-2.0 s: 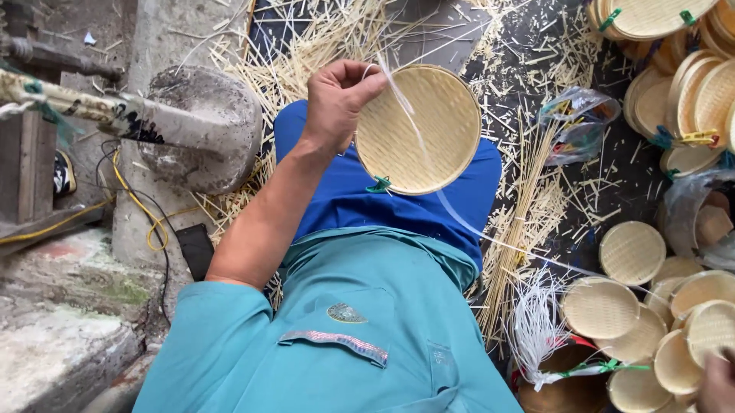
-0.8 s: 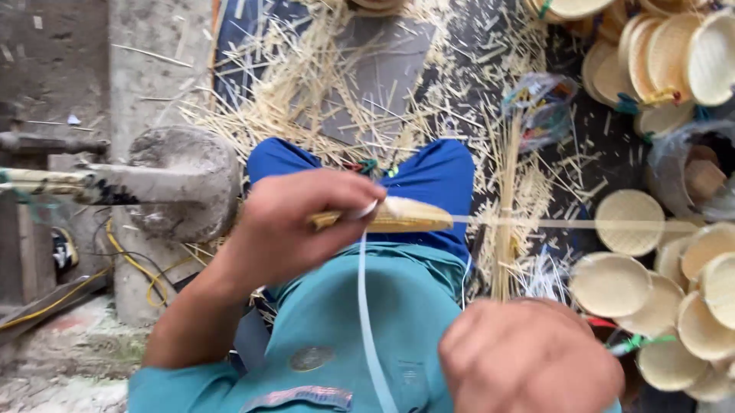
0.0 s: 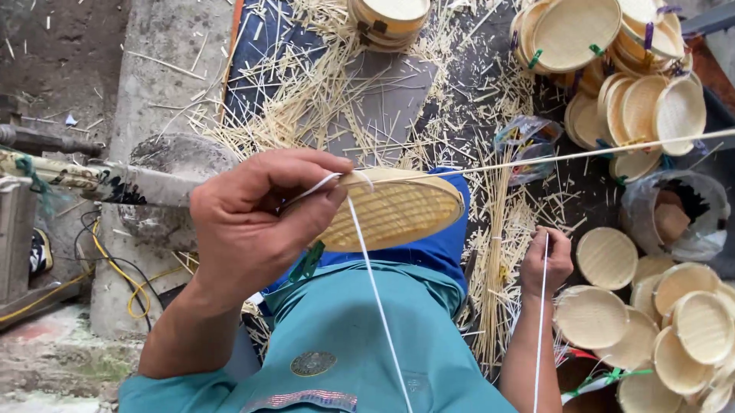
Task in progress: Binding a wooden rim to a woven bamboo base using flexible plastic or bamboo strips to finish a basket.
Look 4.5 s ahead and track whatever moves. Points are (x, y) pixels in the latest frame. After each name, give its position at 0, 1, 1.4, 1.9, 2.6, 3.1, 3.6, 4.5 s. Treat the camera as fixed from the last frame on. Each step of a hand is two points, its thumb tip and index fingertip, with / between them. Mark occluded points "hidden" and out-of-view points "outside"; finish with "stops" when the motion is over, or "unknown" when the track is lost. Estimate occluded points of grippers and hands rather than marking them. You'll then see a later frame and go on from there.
round woven bamboo basket: (381, 210) (368, 253) (364, 251) (382, 243) (369, 231) (370, 235) (377, 236) (376, 233)
white plastic binding strip: (385, 321) (393, 303) (344, 378) (382, 153) (299, 236) (322, 228) (326, 220) (334, 212)
thin bamboo rim strip: (551, 158) (447, 216) (428, 227) (462, 232) (446, 197) (469, 207) (498, 231) (479, 226)
left hand: (334, 197)/(331, 185) (378, 213)/(379, 203) (371, 219)/(371, 211) (384, 221)/(367, 196) (363, 201)/(359, 195) (370, 199)/(365, 192) (378, 197)/(375, 191) (381, 189)/(377, 185)
right hand: (543, 231)/(544, 229) (530, 227)/(524, 224) (373, 385)/(370, 375) (383, 175)/(385, 159) (535, 136)/(529, 136) (380, 207)/(390, 208) (402, 212)/(413, 211) (393, 209)/(388, 193)

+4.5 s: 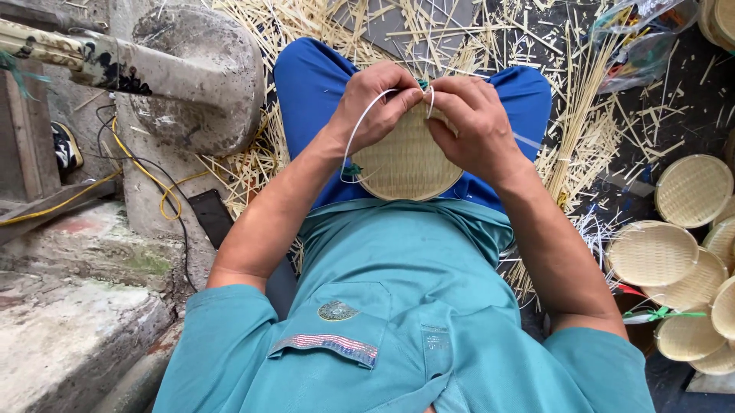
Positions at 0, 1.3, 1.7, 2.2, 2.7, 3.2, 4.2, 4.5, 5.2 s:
round woven bamboo basket: (407, 149) (405, 149) (402, 151) (407, 148) (416, 156) (439, 170) (427, 131) (425, 136) (414, 144)
white plastic binding strip: (358, 120) (349, 116) (347, 113) (276, 147) (393, 92) (321, 94) (576, 175) (521, 191) (522, 132)
thin bamboo rim strip: (540, 146) (559, 145) (539, 134) (554, 149) (579, 192) (508, 201) (473, 228) (474, 236) (498, 266)
left hand: (417, 94)/(413, 89) (414, 92)/(418, 85) (410, 87)/(417, 81) (412, 93)/(415, 89) (430, 112)/(428, 99) (441, 152)/(428, 109) (414, 164)/(412, 146) (410, 166)/(410, 147) (399, 168)/(397, 155)
right hand: (431, 118)/(427, 96) (420, 126)/(415, 122) (417, 115)/(415, 108) (386, 176)/(389, 174) (437, 108)/(441, 90) (461, 133)/(459, 139) (543, 186)/(552, 172) (564, 175)/(594, 144) (436, 184)/(445, 166)

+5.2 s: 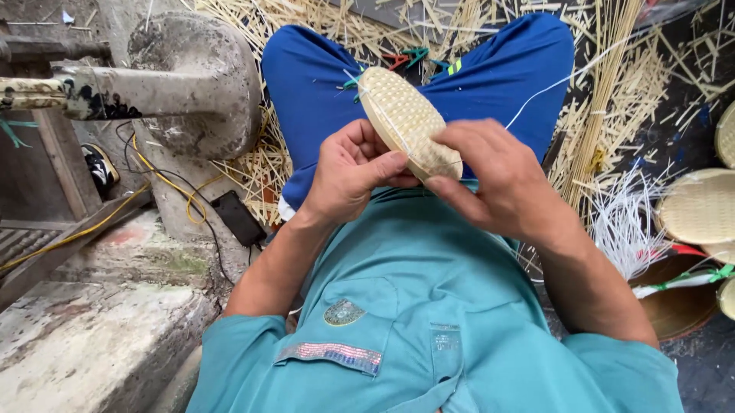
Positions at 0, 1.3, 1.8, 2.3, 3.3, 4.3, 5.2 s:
round woven bamboo basket: (409, 126) (422, 125) (458, 129) (434, 140) (442, 144) (431, 130) (431, 138)
white plastic binding strip: (534, 98) (562, 119) (624, 78) (548, 48) (510, 21) (541, 47) (535, 52)
thin bamboo rim strip: (511, 255) hidden hidden hidden (655, 142) hidden hidden
left hand: (397, 154)/(396, 138) (420, 157)/(424, 132) (405, 91)/(411, 48) (405, 77)/(424, 75) (421, 89)/(439, 83) (400, 81)/(406, 74) (406, 86)/(421, 74)
right hand: (436, 170)/(443, 150) (448, 174)/(452, 165) (527, 76)/(509, 62) (484, 84)/(482, 79) (472, 75)/(475, 65) (437, 80)/(422, 82) (440, 91)/(430, 94)

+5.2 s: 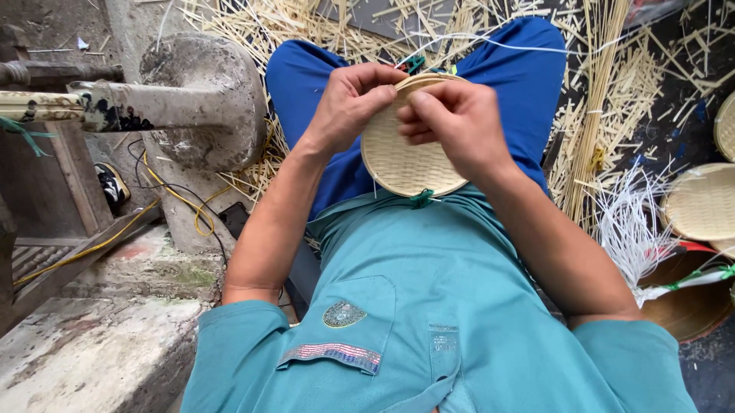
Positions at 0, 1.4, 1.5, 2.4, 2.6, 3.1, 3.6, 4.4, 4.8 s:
round woven bamboo basket: (421, 137) (427, 143) (427, 145) (426, 136) (443, 159) (381, 172) (385, 162) (392, 147) (394, 143)
white plastic binding strip: (511, 47) (536, 63) (544, 63) (435, 33) (497, 51) (358, 301) (426, 304) (491, 254) (539, 205)
thin bamboo rim strip: hidden hidden hidden hidden hidden (514, 153) (475, 127) (539, 93) (531, 105)
left hand: (394, 89)/(408, 78) (418, 87)/(418, 91) (419, 88)/(419, 91) (421, 82)/(423, 74) (430, 106)/(435, 94) (378, 144)/(374, 111) (383, 129)/(384, 116) (382, 113)/(384, 99) (383, 111)/(386, 100)
right hand: (424, 90)/(416, 94) (434, 79)/(436, 80) (434, 81)/(437, 82) (458, 31)/(456, 15) outside (559, 399)/(566, 373) outside (395, 37)/(399, 41) (408, 30)/(410, 37)

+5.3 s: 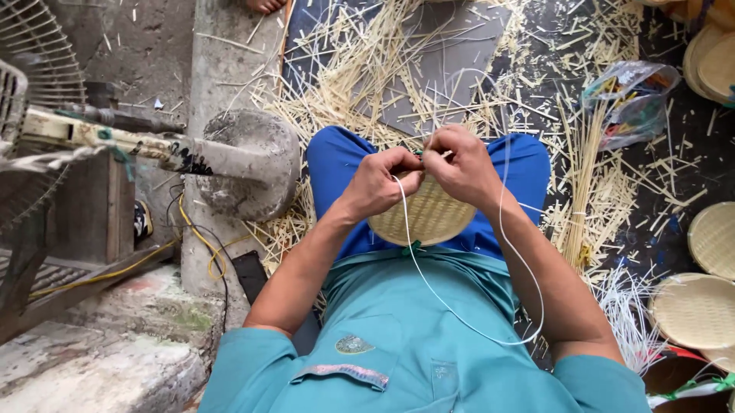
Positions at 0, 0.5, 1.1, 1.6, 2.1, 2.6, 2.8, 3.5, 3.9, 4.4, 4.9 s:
round woven bamboo basket: (421, 206) (413, 199) (380, 179) (406, 187) (430, 210) (430, 212) (429, 213) (437, 185) (408, 171) (422, 206) (433, 216)
white plastic binding strip: (505, 342) (520, 341) (451, 190) (449, 242) (567, 272) (557, 262) (563, 254) (521, 227) (407, 229) (432, 63) (513, 169)
thin bamboo rim strip: (540, 212) (535, 152) (423, 103) hidden hidden hidden hidden (564, 105) (474, 120) (491, 175) (507, 171)
left hand: (418, 179)/(419, 172) (405, 168)/(409, 162) (350, 143)/(351, 138) (385, 145)/(388, 138) (433, 184)/(440, 173) (435, 187)/(443, 176) (435, 187)/(441, 178) (413, 147)/(415, 141) (375, 133)/(376, 127) (424, 169)/(428, 165) (445, 188)/(432, 156)
right hand: (429, 152)/(431, 153) (423, 175)/(430, 174) (634, 327)/(604, 312) unknown

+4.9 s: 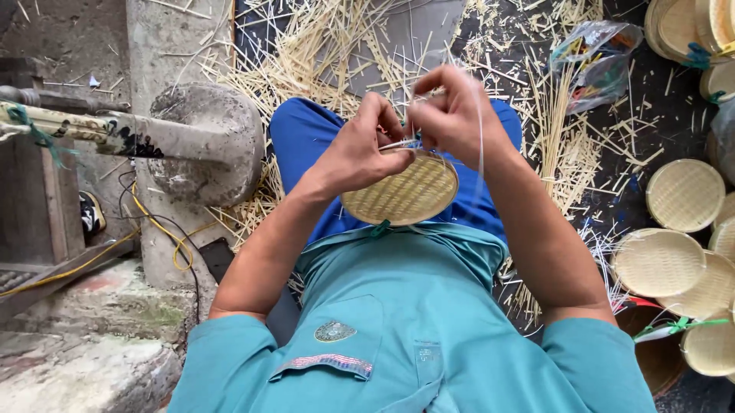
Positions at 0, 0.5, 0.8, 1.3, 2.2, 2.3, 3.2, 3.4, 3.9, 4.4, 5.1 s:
round woven bamboo basket: (400, 187) (386, 178) (387, 187) (389, 188) (389, 193) (388, 195) (393, 204) (403, 204) (400, 199) (400, 188) (380, 202)
white plastic binding strip: (479, 132) (488, 97) (370, 160) (370, 168) (437, 138) (439, 146) (435, 94) (453, 87) (433, 99) (387, 217) (320, 242)
thin bamboo rim strip: (473, 135) (490, 129) (527, 132) (540, 137) hidden hidden hidden hidden (513, 212) (527, 186) (504, 197)
left hand: (410, 156)/(394, 122) (383, 132)/(384, 122) (385, 129)/(383, 125) (386, 134)/(389, 129) (387, 138)/(391, 133) (387, 139)/(389, 134) (397, 152)/(399, 141) (407, 148)/(409, 138) (410, 144)/(419, 135) (403, 139)/(407, 132) (391, 147)/(397, 139)
right hand: (416, 103)/(416, 93) (588, 71)/(579, 65) (392, 154)/(397, 139) (439, 150)/(448, 152) (407, 138)/(405, 131) (407, 145)/(403, 133) (404, 130)/(410, 129) (407, 130)/(421, 126) (418, 160)/(422, 157) (400, 267)/(410, 280) (388, 163)/(392, 161)

